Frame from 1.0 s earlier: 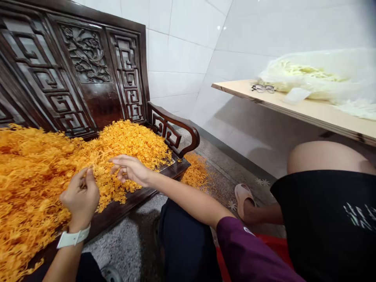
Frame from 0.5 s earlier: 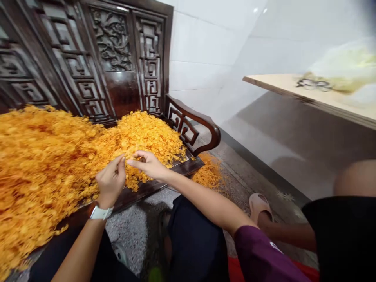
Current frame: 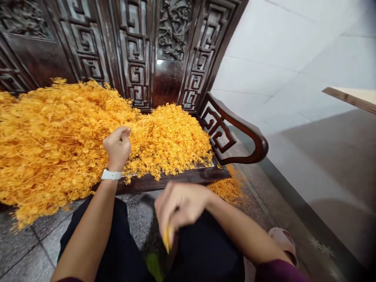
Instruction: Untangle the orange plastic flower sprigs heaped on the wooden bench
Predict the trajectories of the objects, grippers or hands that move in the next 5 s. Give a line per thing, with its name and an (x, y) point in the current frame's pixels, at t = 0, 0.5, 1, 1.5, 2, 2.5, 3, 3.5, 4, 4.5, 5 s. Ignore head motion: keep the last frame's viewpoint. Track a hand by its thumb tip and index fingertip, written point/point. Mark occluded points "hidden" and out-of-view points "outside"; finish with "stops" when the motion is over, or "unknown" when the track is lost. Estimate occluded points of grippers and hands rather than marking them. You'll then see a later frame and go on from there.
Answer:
branched orange plastic flower sprig: (134, 129) (138, 133) (165, 146) (150, 156) (75, 126) (130, 141) (160, 147) (155, 151) (129, 144) (118, 130) (142, 145)
small orange plastic floret: (167, 237) (180, 94) hidden hidden hidden hidden hidden hidden hidden hidden hidden
small orange plastic floret: hidden hidden hidden hidden (203, 225) (152, 26) hidden hidden hidden hidden hidden
left hand: (131, 131)/(134, 131) (133, 129)/(133, 132) (158, 144)/(156, 147) (155, 146)/(148, 148) (80, 121)/(89, 127) (130, 133)/(128, 137) (154, 144)/(149, 148) (146, 138)/(147, 143) (114, 129)/(118, 132) (106, 125)/(108, 130) (133, 135)/(137, 139)
right hand: (173, 240)/(172, 233) (169, 141)/(165, 145) (181, 134)/(163, 143) (161, 159)/(162, 161) (204, 231)/(201, 232) (177, 131)/(174, 137) (171, 138)/(166, 144) (162, 151)/(159, 154) (159, 168)/(173, 172) (193, 157)/(167, 160) (160, 153)/(162, 139)

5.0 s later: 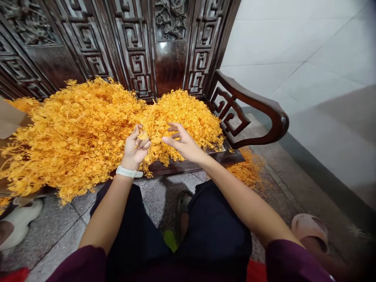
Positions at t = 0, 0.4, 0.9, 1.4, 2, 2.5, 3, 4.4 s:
branched orange plastic flower sprig: (147, 133) (155, 139) (127, 127) (156, 141) (155, 145) (157, 143) (130, 130) (154, 136)
left hand: (137, 125)/(141, 128) (145, 124)/(149, 129) (118, 121)/(119, 124) (150, 128)/(152, 131) (146, 127)/(150, 129) (145, 127)/(146, 128) (123, 128)/(120, 126) (148, 128)/(148, 133)
right hand: (162, 138)/(165, 125) (160, 142)/(159, 136) (174, 132)/(176, 132) (159, 146)/(158, 135) (168, 133)/(171, 139) (168, 123)/(171, 130) (183, 143)/(185, 145) (165, 123)/(168, 126)

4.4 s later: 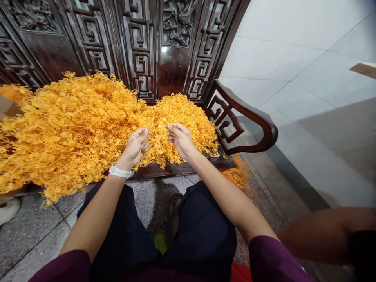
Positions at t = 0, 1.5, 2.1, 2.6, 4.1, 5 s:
branched orange plastic flower sprig: (156, 137) (138, 145) (132, 138) (160, 144) (138, 136) (151, 140)
small orange plastic floret: hidden (142, 161) (194, 61) hidden hidden hidden
left hand: (150, 129)/(150, 134) (130, 129)/(124, 130) (125, 125)/(123, 124) (150, 129)/(153, 133) (135, 129)/(135, 131) (141, 127)/(142, 132)
right hand: (168, 125)/(169, 129) (144, 174)/(149, 180) (169, 116)/(169, 118) (167, 130)/(166, 131) (176, 124)/(175, 132) (164, 133)/(167, 139)

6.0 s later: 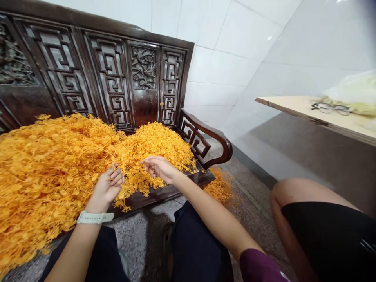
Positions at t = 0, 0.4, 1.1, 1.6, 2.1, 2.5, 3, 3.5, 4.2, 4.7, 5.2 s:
branched orange plastic flower sprig: (122, 172) (126, 169) (134, 172) (133, 167) (155, 169) (160, 173) (150, 187) (148, 189) (150, 190) (140, 186) (142, 184)
small orange plastic floret: hidden hidden hidden hidden hidden hidden hidden hidden hidden (190, 267) (135, 127)
left hand: (116, 167)/(116, 166) (115, 164)/(113, 164) (120, 161)/(127, 161) (129, 163)/(123, 159) (101, 164)/(93, 164) (159, 177)/(156, 168) (153, 172)/(153, 176) (150, 176)/(154, 169) (153, 177)/(155, 181) (141, 169)/(143, 172) (143, 168)/(144, 168)
right hand: (145, 160)/(143, 164) (136, 186)/(143, 181) (148, 164)/(154, 167) (154, 164)/(154, 161) (167, 153)/(165, 152) (169, 165)/(160, 153) (163, 155)/(162, 153) (149, 175)/(147, 165) (171, 143)/(169, 151) (189, 255)/(193, 261) (167, 152)/(160, 157)

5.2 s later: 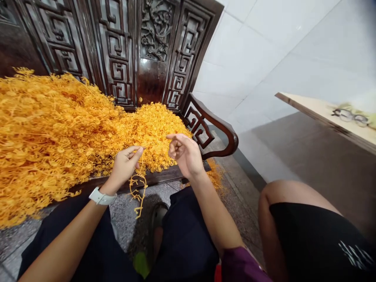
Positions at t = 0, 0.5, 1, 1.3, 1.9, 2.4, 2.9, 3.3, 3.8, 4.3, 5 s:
branched orange plastic flower sprig: (141, 166) (140, 165) (154, 178) (122, 156) (129, 160) (148, 163) (151, 163) (151, 163) (150, 146) (100, 135) (142, 141)
left hand: (144, 150)/(144, 150) (145, 152)/(148, 153) (158, 171)/(155, 179) (129, 141)/(131, 148) (134, 144)/(136, 150) (148, 155)/(147, 159) (152, 157)/(152, 161) (153, 158)/(150, 167) (144, 148)/(143, 155) (80, 122)/(89, 128) (140, 139)/(140, 145)
right hand: (175, 136)/(165, 141) (150, 150)/(152, 153) unknown

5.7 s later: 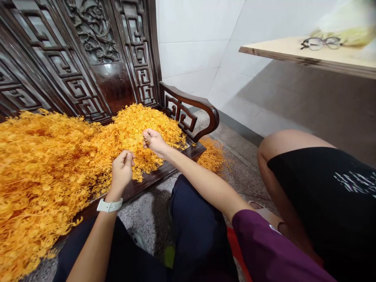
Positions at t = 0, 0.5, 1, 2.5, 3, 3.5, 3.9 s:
branched orange plastic flower sprig: (136, 150) (132, 152) (127, 158) (135, 155) (120, 163) (116, 163) (126, 159)
small orange plastic floret: hidden hidden hidden (138, 146) (146, 169) (121, 102) hidden
left hand: (134, 152)/(136, 158) (132, 157)/(134, 166) (114, 162)/(120, 168) (133, 162)/(136, 159) (111, 161)/(118, 161) (105, 158)/(112, 160) (117, 161)/(123, 164)
right hand: (139, 131)/(144, 136) (134, 137)/(137, 139) (141, 135)/(148, 137) (134, 146)/(138, 145) (151, 170)/(148, 167) (130, 146)/(133, 151) (131, 151)/(134, 153)

